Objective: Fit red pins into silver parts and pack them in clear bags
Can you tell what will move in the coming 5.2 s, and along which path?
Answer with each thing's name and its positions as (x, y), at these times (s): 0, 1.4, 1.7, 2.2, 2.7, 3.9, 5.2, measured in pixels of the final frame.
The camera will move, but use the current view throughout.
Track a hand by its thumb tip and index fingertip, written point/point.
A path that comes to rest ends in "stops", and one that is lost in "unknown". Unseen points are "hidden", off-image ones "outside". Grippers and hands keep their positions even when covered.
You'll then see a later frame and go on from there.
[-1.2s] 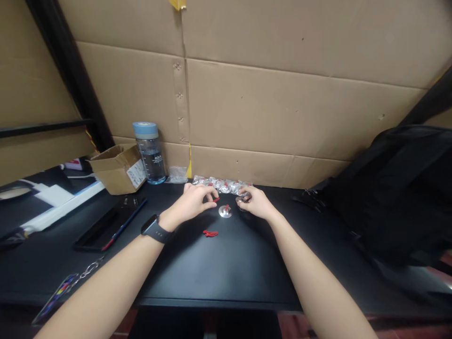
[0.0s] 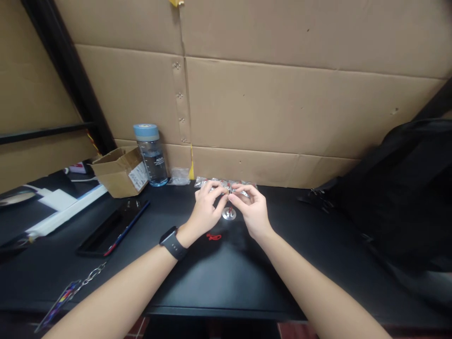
silver round part: (229, 214) (229, 214) (229, 214) (229, 214) (229, 214) (229, 214) (228, 201)
red pin: (227, 191) (225, 194) (227, 194) (222, 195) (225, 195) (229, 201) (223, 197)
right hand: (231, 197)/(237, 195) (227, 201)/(233, 194) (226, 203)/(232, 196) (225, 202)/(231, 195) (226, 201)/(234, 195) (235, 199)/(232, 194) (229, 199)/(228, 189)

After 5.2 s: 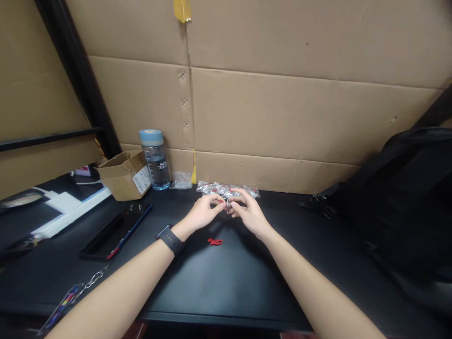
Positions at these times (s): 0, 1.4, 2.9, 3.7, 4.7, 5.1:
silver round part: (230, 205) (250, 212) (235, 219) hidden hidden hidden
silver round part: (227, 201) (249, 195) hidden hidden hidden hidden
clear plastic bag: (182, 180) (227, 203) (224, 210) (226, 217) (227, 209) (227, 209)
left hand: (227, 204)/(226, 206) (224, 211)/(221, 214) (223, 235)/(228, 224) (222, 237)/(226, 232) (219, 208)/(214, 212) (222, 213)/(226, 205)
right hand: (231, 203)/(229, 194) (240, 200)/(242, 188) (236, 225)/(235, 216) (228, 209)/(230, 200) (232, 212)/(230, 201) (231, 213)/(226, 207)

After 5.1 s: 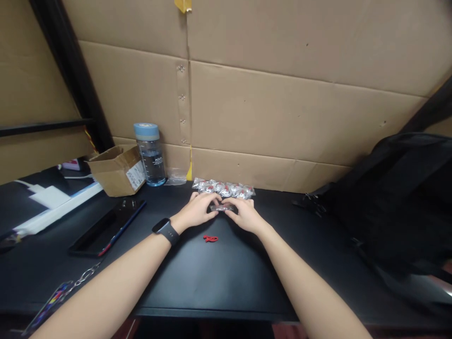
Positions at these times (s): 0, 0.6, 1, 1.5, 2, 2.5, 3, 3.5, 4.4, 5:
red pin: (213, 239) (213, 239) (213, 239) (213, 239) (215, 236) (222, 207) (223, 200) stops
silver round part: hidden hidden hidden hidden (243, 210) (237, 203) (227, 199) (225, 197) stops
clear plastic bag: (222, 206) (221, 207) (220, 207) (217, 195) stops
left hand: (218, 211)/(222, 202) (214, 207)/(216, 195) (214, 207)/(216, 199) (209, 200)/(213, 197) (211, 240)/(212, 237) (220, 208)/(220, 210) (223, 199)/(224, 200) (223, 200)/(228, 198) (220, 201)/(223, 197) (223, 196)/(224, 196)
right hand: (226, 211)/(222, 204) (228, 208)/(227, 197) (229, 208)/(227, 200) (240, 206)/(237, 202) (243, 215)/(239, 207) (236, 210)/(236, 198) (227, 206)/(232, 195) (224, 207)/(229, 197) (224, 205)/(229, 199) (228, 197)/(226, 199)

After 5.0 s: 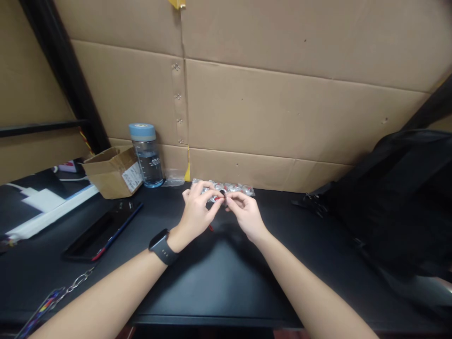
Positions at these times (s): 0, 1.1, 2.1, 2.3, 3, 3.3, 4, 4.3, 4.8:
red pin: (220, 198) (226, 211) (225, 209) (225, 209) hidden hidden hidden hidden hidden
red pin: (210, 228) (210, 226) (213, 198) (213, 197) (217, 199) (223, 199) (222, 206) (215, 202) (216, 200)
silver round part: (224, 196) (223, 216) (224, 216) (224, 216) (224, 216) (224, 216) (224, 216) (224, 216) (226, 205)
silver round part: hidden hidden (243, 216) (243, 219) (223, 200) (227, 199) (223, 207) (218, 206) (220, 202)
left hand: (221, 197)/(222, 197) (210, 227)/(213, 225) (215, 200)/(214, 201) (215, 198)/(213, 201) (221, 199)/(223, 203) (221, 199)/(222, 200) (225, 209)/(224, 210) (216, 203)/(216, 205) (220, 202)/(219, 204)
right hand: (226, 198)/(224, 200) (228, 206)/(227, 210) (243, 226)/(238, 213) (244, 229)/(238, 216) (219, 210)/(227, 199) (227, 198)/(225, 205) (225, 204)/(225, 210) (226, 211)/(220, 204) (227, 204)/(227, 205)

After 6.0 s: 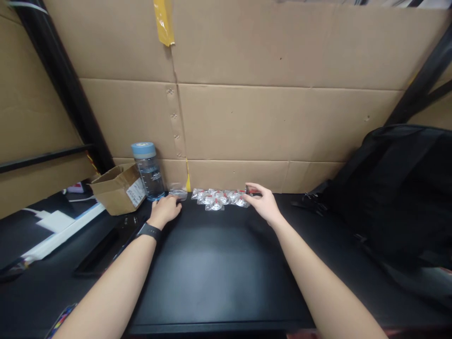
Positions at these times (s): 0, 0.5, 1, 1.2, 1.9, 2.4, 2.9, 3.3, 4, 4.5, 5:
silver round part: (251, 192) (242, 220) (251, 233) (248, 225) (236, 223) (232, 210) (228, 215) hidden hidden (228, 216) (237, 214)
silver round part: (252, 191) (244, 217) (254, 228) (252, 222) (239, 220) (232, 210) (228, 215) hidden hidden (228, 216) (237, 214)
clear plastic bag: (178, 195) (230, 225) (230, 217) (232, 218) (230, 217) (231, 219) (229, 224) (227, 218) (225, 213) (226, 218) (236, 214)
left hand: (181, 204)/(182, 202) (230, 254)/(239, 242) (231, 247)/(237, 232) (233, 245)/(238, 231) (235, 246)/(241, 234) (235, 249)/(240, 236) (227, 240)/(230, 226) (222, 220)/(224, 210) (218, 218)/(223, 211) (220, 214)/(221, 209) (228, 226)/(232, 221)
right hand: (244, 196)/(245, 185) (244, 229)/(241, 218) (256, 244)/(256, 232) (251, 237)/(253, 227) (241, 229)/(236, 223) (233, 214)/(234, 209) (241, 218)/(235, 221) (233, 213)/(229, 211) (232, 224)/(229, 216) (231, 217)/(227, 211) (245, 211)/(243, 211)

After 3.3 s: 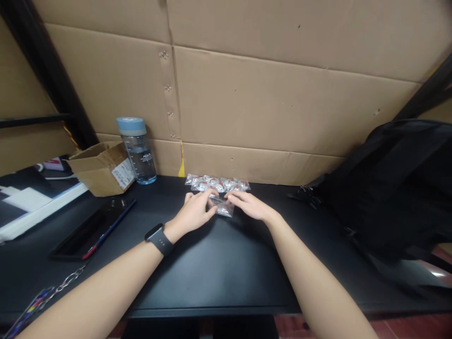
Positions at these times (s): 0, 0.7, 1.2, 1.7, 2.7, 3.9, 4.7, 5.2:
silver round part: hidden hidden (223, 204) (232, 203) hidden hidden hidden (222, 199)
silver round part: hidden hidden (223, 204) (232, 203) hidden hidden hidden (222, 199)
clear plastic bag: (222, 206) (221, 201) (222, 206) (231, 203) (229, 199) (229, 199) (226, 196) (222, 205)
left hand: (216, 207)/(219, 197) (212, 205)/(218, 199) (215, 201)/(216, 197) (222, 214)/(227, 209) (184, 239)/(187, 219) (179, 252)/(181, 229) (177, 257)/(180, 233) (224, 214)/(220, 190)
right hand: (228, 201)/(224, 199) (226, 212)/(224, 204) (227, 205)/(223, 199) (240, 200)/(239, 200) (253, 248)/(252, 228) (262, 259)/(262, 237) (230, 203)/(226, 196) (228, 195)/(231, 199)

